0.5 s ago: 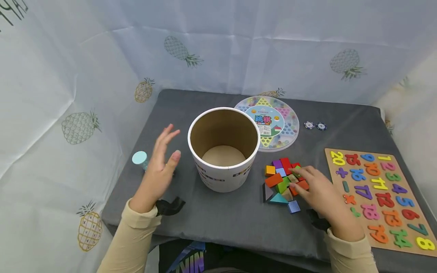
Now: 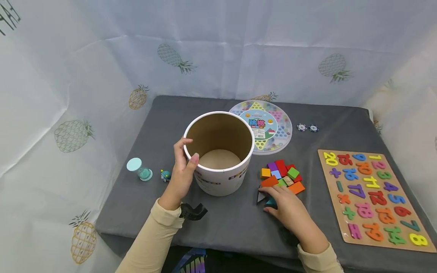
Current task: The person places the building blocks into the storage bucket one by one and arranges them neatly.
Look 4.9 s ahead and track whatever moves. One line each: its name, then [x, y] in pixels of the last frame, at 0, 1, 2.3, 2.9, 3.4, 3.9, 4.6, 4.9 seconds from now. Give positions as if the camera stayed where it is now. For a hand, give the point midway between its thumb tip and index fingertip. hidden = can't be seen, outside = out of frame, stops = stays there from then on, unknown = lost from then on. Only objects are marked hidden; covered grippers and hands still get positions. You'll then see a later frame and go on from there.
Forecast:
dark brown triangular block: [261, 197] [232, 157] hidden hidden hidden hidden hidden hidden
yellow square block: [266, 174] hidden [246, 141] [206, 162] stops
orange rectangular block: [269, 182] [269, 182] [269, 182] [269, 182] [267, 183] [265, 183] [283, 154] [287, 153]
right hand: [262, 203] [246, 157] [248, 142] [261, 162] [266, 185] [263, 187] [286, 152] [289, 154]

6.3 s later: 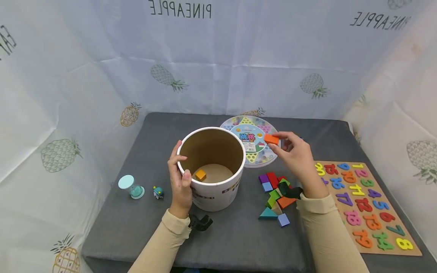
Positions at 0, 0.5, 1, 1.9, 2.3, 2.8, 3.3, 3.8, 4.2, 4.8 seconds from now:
orange rectangular block: [272, 140] [218, 157] [214, 169] stops
light blue square block: [283, 220] [283, 220] [283, 220] [285, 219] [253, 165] [238, 170] [225, 174] stops
teal triangular block: [268, 214] [268, 214] [268, 214] [268, 214] [268, 214] [266, 215] [264, 216] [268, 215] [259, 165] [217, 175]
right hand: [271, 145] [217, 158] [273, 173] [283, 221] [253, 170] [235, 161] [258, 210] [262, 220] [259, 172] [220, 159]

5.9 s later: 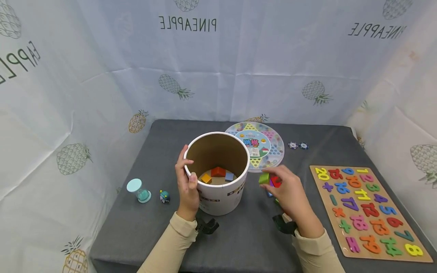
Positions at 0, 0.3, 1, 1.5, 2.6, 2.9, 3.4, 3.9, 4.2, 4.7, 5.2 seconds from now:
green square block: [264, 178] [230, 158] hidden hidden hidden hidden hidden hidden hidden hidden hidden
green square block: [289, 188] [289, 188] [291, 191] [291, 193] [287, 189] [269, 156] [230, 167] hidden hidden hidden hidden
plain wooden block: hidden hidden hidden [284, 219] [284, 219] [284, 219] [284, 219] [284, 219] [284, 219] [281, 220] [275, 214]
right hand: [263, 182] [231, 160] [274, 178] [287, 196] [281, 189] [263, 159] [233, 153] [287, 205] [282, 222] [277, 222] [270, 216]

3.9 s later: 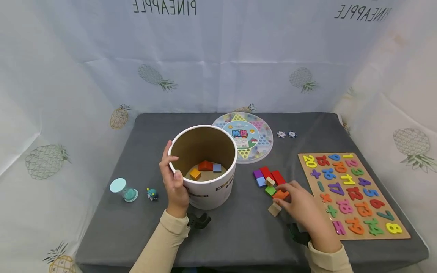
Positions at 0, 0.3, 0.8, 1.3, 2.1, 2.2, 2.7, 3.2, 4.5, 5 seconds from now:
plain wooden block: [274, 209] [274, 210] [271, 211] [265, 206] [217, 169] [215, 170] [205, 174] stops
wooden letter block: [270, 181] [270, 181] [270, 181] [270, 181] [270, 181] [270, 181] [268, 183] [244, 151] [213, 174] [213, 174]
purple square block: [257, 174] [257, 174] [257, 174] [257, 174] [257, 174] [257, 174] [257, 174] hidden [256, 174] [241, 147]
right hand: [276, 196] [272, 213] [267, 214] [259, 208] [216, 154] [229, 152] [264, 186] [239, 154] [253, 177] [238, 152]

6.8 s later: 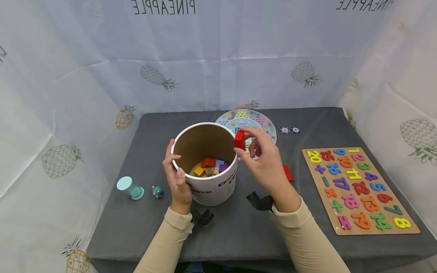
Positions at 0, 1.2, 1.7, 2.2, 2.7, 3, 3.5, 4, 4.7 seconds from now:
red rectangular block: [240, 140] [214, 171] [214, 171] [214, 171] [214, 171] [214, 171] [214, 171] [214, 171] hidden
red rectangular block: [288, 173] [284, 169] [273, 160] [221, 148] [211, 161] [213, 169] stops
orange rectangular block: [286, 189] [286, 189] [286, 189] [286, 189] [286, 189] [285, 189] [284, 189] [285, 164] [204, 157]
right hand: [237, 142] [283, 169] [269, 159] [215, 151] [211, 160] [254, 154] [282, 191] [282, 167] [199, 162]

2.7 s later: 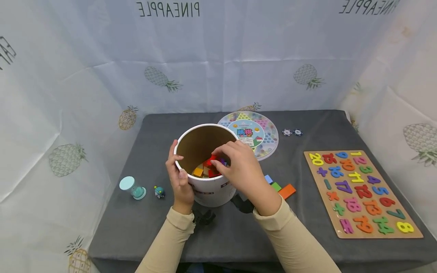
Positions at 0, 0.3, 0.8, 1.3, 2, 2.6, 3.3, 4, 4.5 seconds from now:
orange rectangular block: [287, 191] [286, 191] [286, 191] [287, 166] [206, 158] hidden hidden hidden hidden
light blue square block: [268, 179] [268, 179] [268, 179] [268, 179] [268, 179] [266, 173] [264, 168] [212, 174] hidden
green square block: [276, 187] [276, 187] [276, 187] [276, 187] [276, 187] [276, 187] [276, 187] [276, 187] [260, 176]
right hand: [213, 161] [256, 155] [284, 193] [284, 169] [202, 163] [251, 148] [259, 166] [209, 161] [252, 159]

